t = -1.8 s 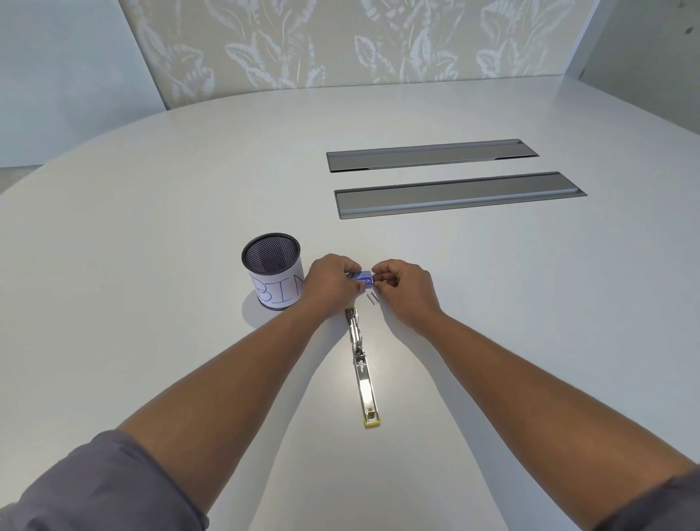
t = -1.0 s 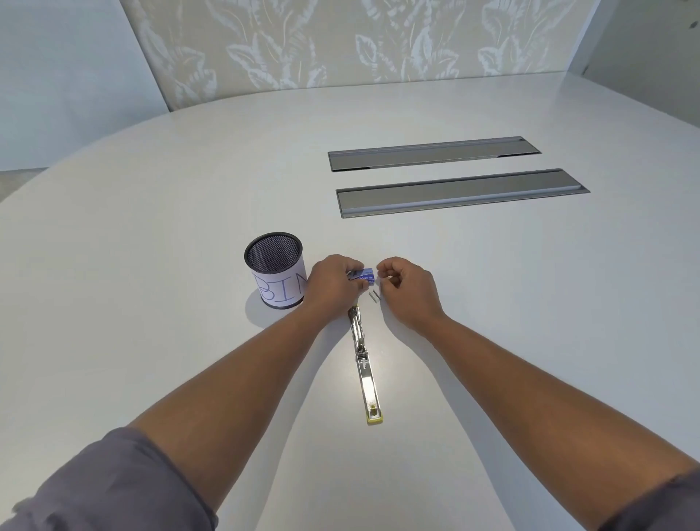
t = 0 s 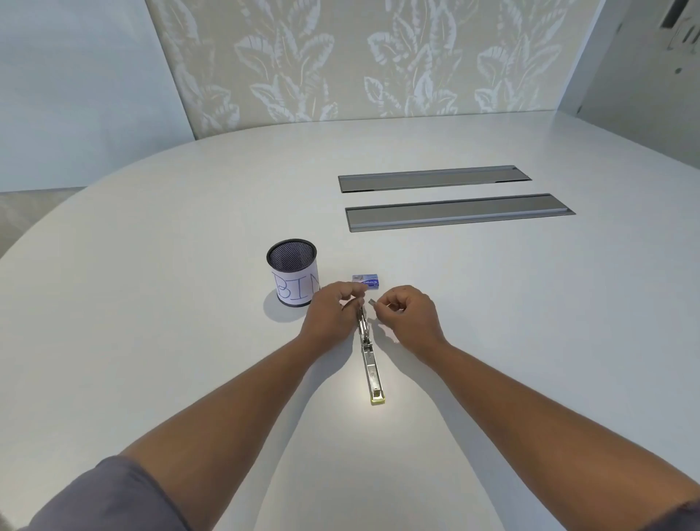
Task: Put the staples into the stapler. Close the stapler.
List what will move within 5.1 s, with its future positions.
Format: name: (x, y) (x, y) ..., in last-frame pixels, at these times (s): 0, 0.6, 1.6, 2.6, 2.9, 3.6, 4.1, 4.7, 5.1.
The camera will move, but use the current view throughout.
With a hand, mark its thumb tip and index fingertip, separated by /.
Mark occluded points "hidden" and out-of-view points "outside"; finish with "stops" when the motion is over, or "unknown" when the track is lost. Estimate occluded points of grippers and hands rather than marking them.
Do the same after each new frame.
yellow and metal stapler: (369, 353) (369, 353) (371, 366) (371, 370) (370, 366) (368, 363) (368, 361) (369, 359) (373, 367)
strip of staples: (372, 302) (371, 309) (362, 326) hidden hidden hidden hidden hidden hidden
left hand: (357, 301)/(365, 289) (368, 301)/(372, 298) (360, 314)/(362, 309) (366, 325)/(367, 322) (364, 326)/(363, 317) (356, 328)/(354, 311) (354, 318)/(353, 312) stops
right hand: (375, 305)/(381, 311) (375, 306)/(373, 318) (365, 339)/(363, 330) (367, 341)/(368, 335) (367, 341)/(367, 333) (366, 342)/(365, 332) (367, 342)/(365, 333) (365, 335)/(366, 331) (364, 327)/(362, 330)

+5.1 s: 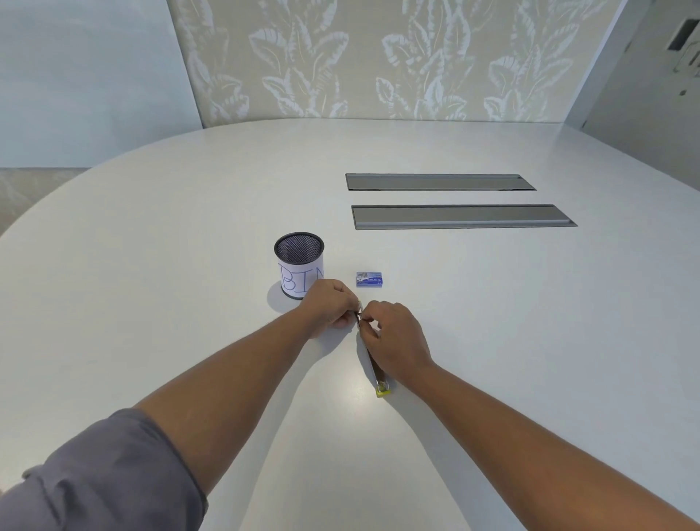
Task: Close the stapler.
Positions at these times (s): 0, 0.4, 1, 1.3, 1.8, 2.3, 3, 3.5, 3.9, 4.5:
yellow and metal stapler: (373, 363) (377, 369) (366, 335) (366, 335) (370, 336) (370, 337) (375, 319) (368, 313) (371, 305) (370, 305)
left hand: (354, 310)/(354, 306) (354, 309)/(355, 304) (354, 311)/(354, 308) (354, 309)/(354, 307) (361, 309)/(354, 306) (358, 312)/(352, 306) (365, 314)/(351, 313) (354, 312)/(356, 315) (355, 273)/(360, 304) (360, 305)/(366, 281)
right hand: (367, 323)/(365, 325) (365, 321)/(365, 326) (361, 330)/(366, 334) (361, 329)/(365, 333) (364, 339)/(365, 304) (362, 349)/(364, 299) (382, 315)/(378, 287) (372, 322)/(380, 327) (380, 312)/(376, 310) (352, 321)/(376, 326)

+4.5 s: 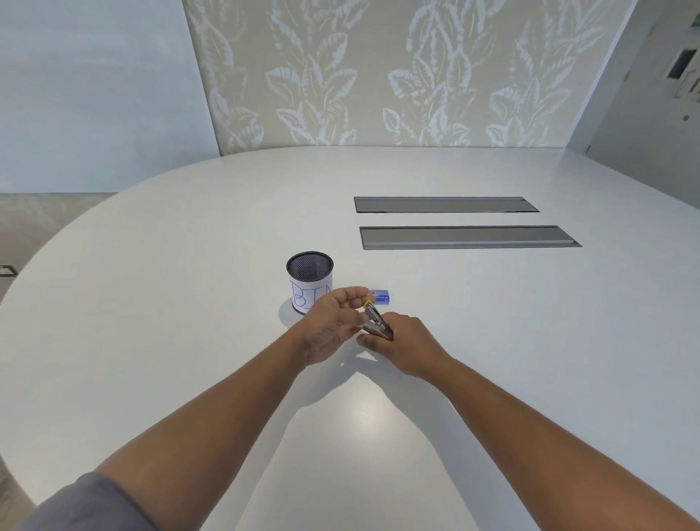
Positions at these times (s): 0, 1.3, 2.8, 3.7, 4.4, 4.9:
yellow and metal stapler: (376, 321) (371, 338) (375, 329) (379, 325) (370, 335) (367, 338)
left hand: (367, 321)/(373, 297) (366, 304)/(353, 329) (367, 322)/(366, 334) (370, 319)/(358, 336) (360, 352)/(362, 321) (359, 355)/(360, 325)
right hand: (359, 336)/(383, 341) (364, 338)/(382, 349) (366, 332)/(376, 324) (372, 338)/(377, 312) (385, 338)/(374, 326) (383, 340)/(374, 343)

